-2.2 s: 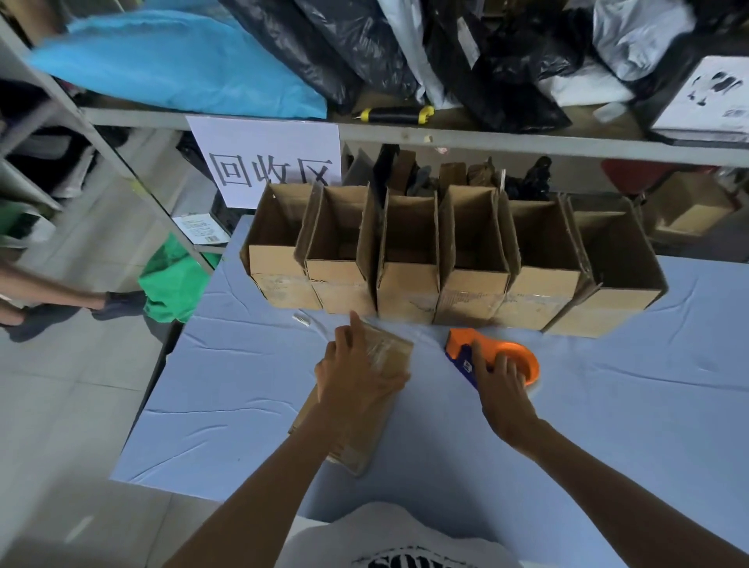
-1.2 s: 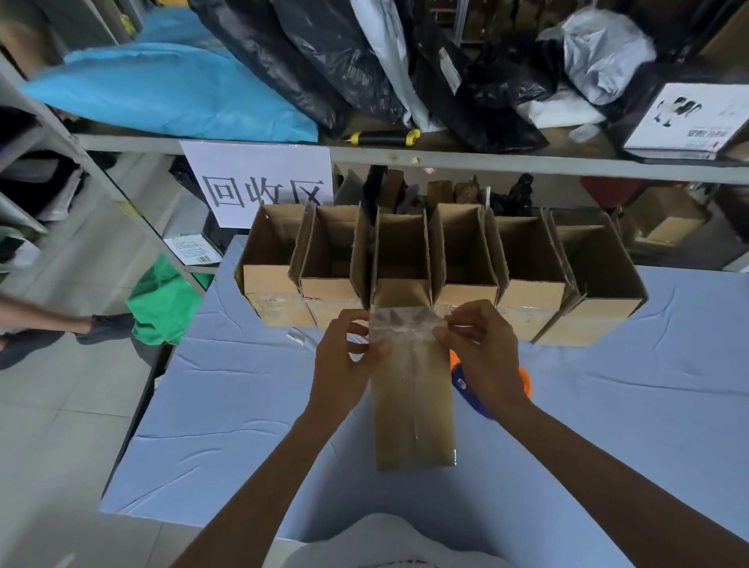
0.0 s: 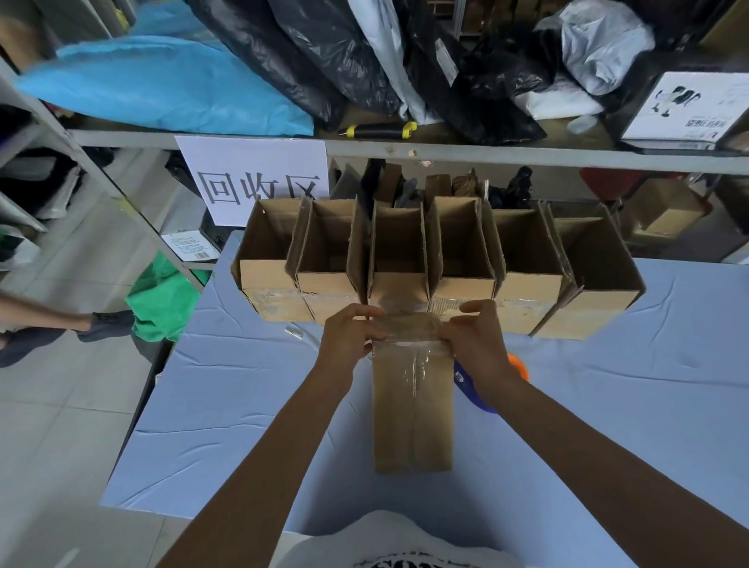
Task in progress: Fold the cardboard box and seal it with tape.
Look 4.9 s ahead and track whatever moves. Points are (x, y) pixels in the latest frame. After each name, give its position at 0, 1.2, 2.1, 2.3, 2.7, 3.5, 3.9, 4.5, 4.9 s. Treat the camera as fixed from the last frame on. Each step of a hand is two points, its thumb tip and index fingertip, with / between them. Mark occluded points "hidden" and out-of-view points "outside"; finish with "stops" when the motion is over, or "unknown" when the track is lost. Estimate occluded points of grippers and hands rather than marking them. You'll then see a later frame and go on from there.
small taped cardboard box: (412, 390) (411, 388) (405, 395) (398, 402) (387, 391) (367, 408) (357, 417) stops
orange and blue tape dispenser: (487, 382) (487, 382) (487, 382) (487, 382) (487, 382) (480, 367) (457, 367) (438, 369) (433, 361)
left hand: (380, 332)/(386, 314) (388, 327)/(375, 332) (404, 405)/(367, 338) (398, 405)/(368, 336) (370, 362)/(355, 337) (414, 408)/(361, 356) (403, 381)/(378, 327) (394, 359)/(402, 354) (387, 351)/(390, 346)
right hand: (436, 323)/(451, 311) (419, 325)/(409, 320) (413, 368)/(407, 319) (410, 386)/(384, 352) (411, 379)/(430, 385) (461, 390)/(486, 376) (459, 395)/(469, 384) (452, 392)/(448, 344) (438, 400)/(441, 337)

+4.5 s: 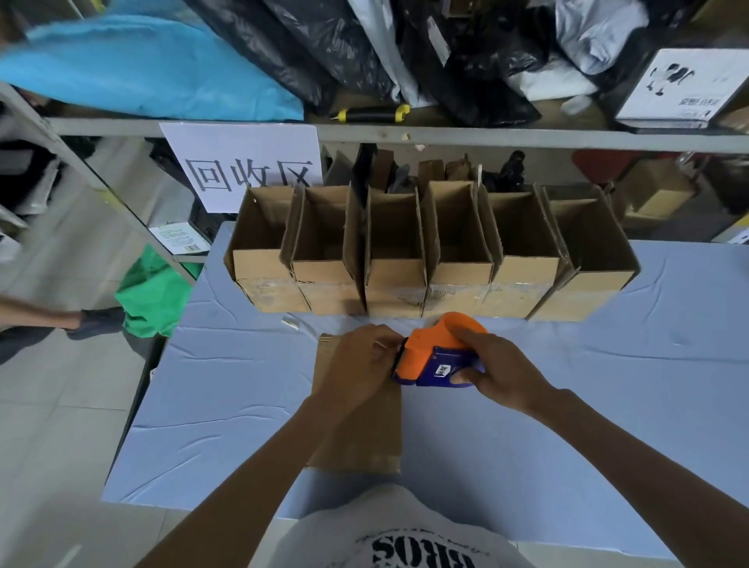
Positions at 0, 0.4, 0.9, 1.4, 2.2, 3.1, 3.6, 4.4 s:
small taped cardboard box: (362, 408) (362, 408) (362, 408) (362, 408) (362, 408) (366, 401) (378, 398) (340, 389)
orange and blue tape dispenser: (441, 353) (437, 342) (447, 322) (484, 317) (480, 313) (488, 316) (467, 315) (447, 319)
left hand: (394, 346)/(401, 340) (386, 338)/(389, 333) (373, 327)/(378, 329) (375, 326)/(367, 327) (380, 333)/(374, 326) (408, 356)/(354, 325) (388, 353)/(364, 312) (388, 364)/(330, 308)
right hand: (452, 376)/(447, 329) (439, 384)/(440, 322) (447, 369)/(442, 313) (486, 366)/(479, 309) (482, 361)/(475, 307) (477, 360)/(472, 310) (436, 353)/(442, 308) (443, 361)/(448, 315)

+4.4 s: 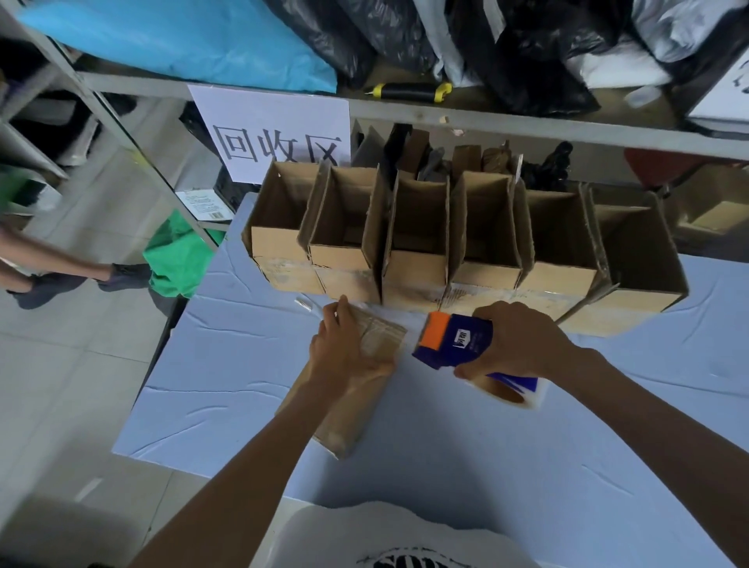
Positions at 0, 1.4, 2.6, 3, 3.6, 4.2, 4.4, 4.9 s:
small taped cardboard box: (345, 382) (368, 398) (399, 371) (400, 371) (398, 372) (402, 371) (406, 372) (408, 369)
orange and blue tape dispenser: (463, 347) (493, 365) stops
left hand: (397, 361)/(344, 296) (368, 324)/(370, 332) (373, 309)/(367, 320) (372, 306)/(375, 295) (388, 326)/(384, 307) (392, 307)/(386, 304) (398, 308)/(393, 301) (408, 363)/(367, 329)
right hand: (454, 368)/(466, 319) (422, 335)/(426, 347) (441, 313)/(447, 324) (438, 315)/(459, 293) (417, 319)/(418, 314) (428, 314)/(418, 308) (436, 308)/(425, 300) (425, 360)/(430, 336)

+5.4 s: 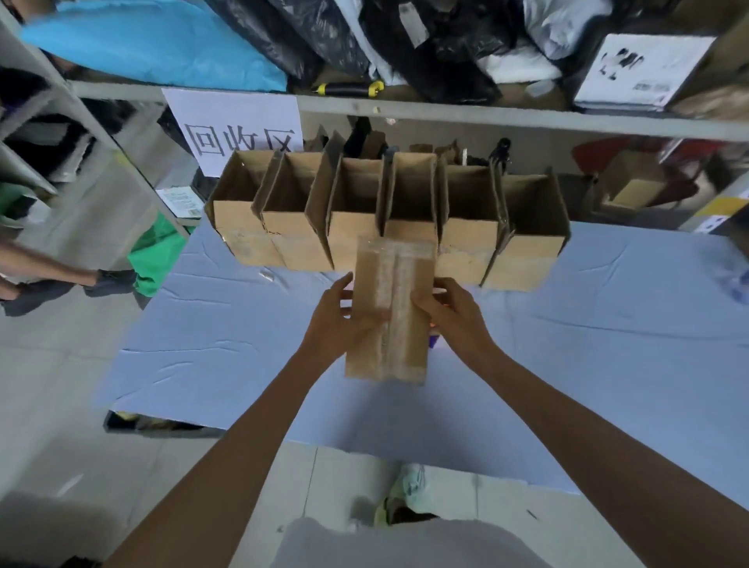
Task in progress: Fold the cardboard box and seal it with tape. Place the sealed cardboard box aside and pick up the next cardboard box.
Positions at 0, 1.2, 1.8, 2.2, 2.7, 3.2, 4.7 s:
small taped cardboard box: (391, 310) (667, 284) (610, 241) stops
small brown cardboard box: (529, 232) (529, 232) (529, 232) (529, 232) (528, 217) (568, 254) (327, 303)
left hand: (390, 312)/(361, 275) outside/(671, 261) (625, 242)/(602, 232) (627, 236)/(619, 225) (563, 235)/(545, 236) (572, 275)/(570, 266) (269, 313)/(267, 281)
right hand: (415, 290)/(419, 282) (696, 292)/(711, 270) (650, 246)/(653, 228) (634, 245)/(639, 227) (632, 247)/(642, 235) (599, 202)/(601, 187) (371, 303)/(381, 281)

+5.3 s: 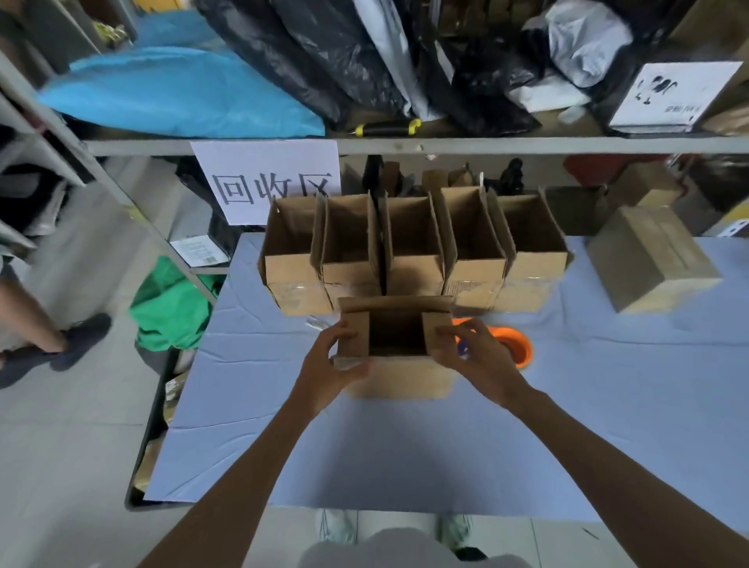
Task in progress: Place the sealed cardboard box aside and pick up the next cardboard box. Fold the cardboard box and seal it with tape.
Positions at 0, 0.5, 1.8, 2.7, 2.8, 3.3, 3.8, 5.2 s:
orange and blue tape dispenser: (501, 345) (501, 345) (501, 345) (496, 309) (498, 294) (438, 318) (436, 320) (410, 319)
small brown cardboard box: (397, 347) (397, 349) (400, 354) (399, 353) (403, 353) (429, 360) stops
left hand: (371, 364)/(355, 329) (368, 352)/(335, 304) (379, 360)/(380, 346) (377, 354)/(379, 343) (381, 353)/(384, 341) (398, 345)/(401, 334) (394, 320)/(397, 318) (353, 321)/(363, 325)
right hand: (437, 354)/(439, 334) (432, 358)/(458, 289) (455, 339)/(447, 325) (505, 315)/(507, 308) (498, 313)/(504, 290) (457, 349)/(441, 293) (452, 346)/(440, 289) (419, 341)/(407, 287)

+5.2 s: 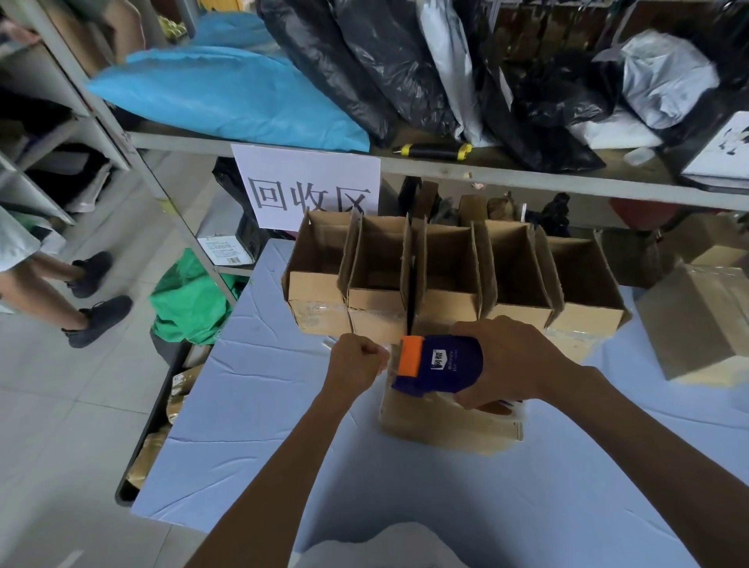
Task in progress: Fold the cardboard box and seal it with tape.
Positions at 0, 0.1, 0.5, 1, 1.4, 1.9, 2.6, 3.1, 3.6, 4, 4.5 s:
orange and blue tape dispenser: (441, 367) (446, 364) (466, 362) (463, 370) (454, 376) (455, 372) (438, 373) (477, 380) (499, 384) (505, 384) (567, 395)
small brown cardboard box: (451, 406) (451, 406) (451, 406) (451, 406) (451, 406) (451, 406) (443, 404) (415, 399) (423, 401) (418, 400) (424, 399)
left hand: (375, 355)/(386, 362) (374, 352)/(386, 361) (362, 349)/(374, 359) (369, 362)/(370, 371) (355, 370)/(370, 372) (379, 378)/(387, 373) (387, 365)/(379, 386) (360, 373)/(348, 395) (374, 371)/(381, 366) (429, 392)/(439, 380) (440, 386)/(445, 380)
right hand: (450, 395)/(442, 330) (457, 394)/(447, 328) (481, 393)/(466, 322) (473, 396)/(459, 328) (457, 401)/(452, 336) (455, 390)/(453, 333) (433, 397)/(434, 342) (475, 404)/(466, 347) (494, 410)/(484, 350) (501, 405)/(487, 348) (568, 424)/(543, 364)

